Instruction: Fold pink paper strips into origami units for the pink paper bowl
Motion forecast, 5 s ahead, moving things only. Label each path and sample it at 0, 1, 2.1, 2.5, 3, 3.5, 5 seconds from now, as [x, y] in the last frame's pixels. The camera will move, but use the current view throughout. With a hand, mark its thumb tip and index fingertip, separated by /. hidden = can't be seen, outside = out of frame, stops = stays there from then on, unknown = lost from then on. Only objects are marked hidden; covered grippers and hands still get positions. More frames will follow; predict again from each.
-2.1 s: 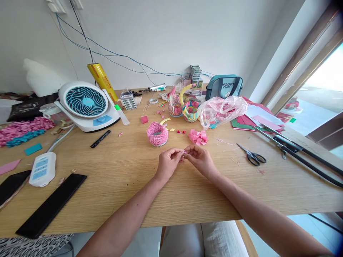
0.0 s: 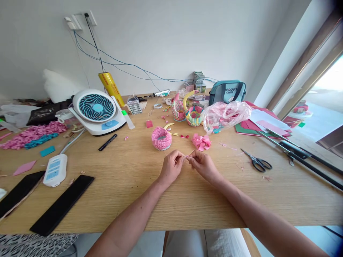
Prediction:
small folded pink paper unit: [185, 156] [170, 159] hidden hidden hidden hidden hidden
left hand: [186, 156]/[183, 162] [173, 158]/[172, 159] [189, 160]/[189, 160] stops
right hand: [187, 157]/[190, 161] [189, 155]/[191, 156] [195, 156]/[193, 155] [194, 157]/[193, 157] [194, 159]/[191, 161] [193, 159]/[191, 161] [191, 159]/[189, 161]

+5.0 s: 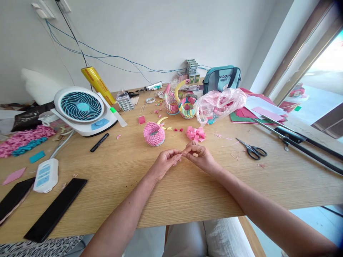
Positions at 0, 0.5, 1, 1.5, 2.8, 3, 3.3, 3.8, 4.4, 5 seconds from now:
pink paper strip: hidden hidden hidden [195, 136] [178, 153] [178, 150] [176, 152] [180, 151] [178, 151] [177, 150]
left hand: [182, 155]/[185, 156] [184, 156]/[186, 158] [171, 152]/[174, 152] [172, 150]/[175, 150] [181, 154]/[180, 155] [178, 150]/[178, 152] [176, 154]/[176, 155] [177, 154]/[181, 155] [181, 154]/[181, 154] [177, 149]/[177, 153]
right hand: [184, 154]/[183, 156] [183, 157]/[181, 158] [200, 137]/[197, 137] [200, 136]/[194, 135] [187, 155]/[181, 156] [187, 154]/[183, 151] [187, 148]/[186, 143] [187, 149]/[185, 143] [183, 153]/[182, 155] [185, 153]/[184, 149]

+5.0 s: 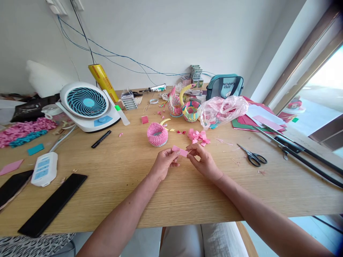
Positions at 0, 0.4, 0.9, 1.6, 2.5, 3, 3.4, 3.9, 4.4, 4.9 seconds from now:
left hand: [182, 151]/[181, 155] [182, 151]/[181, 155] [181, 154]/[183, 154] [183, 156]/[185, 156] [183, 154]/[183, 156] [186, 158]/[186, 158] [186, 155]/[186, 157] [185, 156]/[185, 156] [184, 156]/[183, 158] [183, 154]/[182, 157]
right hand: [189, 155]/[188, 151] [188, 154]/[186, 154] [189, 153]/[192, 155] [189, 155]/[190, 156] [187, 153]/[188, 154] [187, 151]/[190, 154] [186, 153]/[186, 153] [185, 154]/[187, 156] [185, 154]/[187, 157] [183, 156]/[186, 161]

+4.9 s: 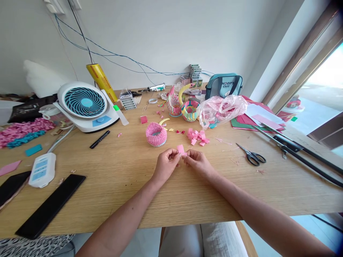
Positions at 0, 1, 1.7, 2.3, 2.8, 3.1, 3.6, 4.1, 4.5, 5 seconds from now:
pink paper strip: [181, 151] [181, 156] [179, 157] [179, 157] [181, 160] [182, 160] [181, 158] [182, 153] stops

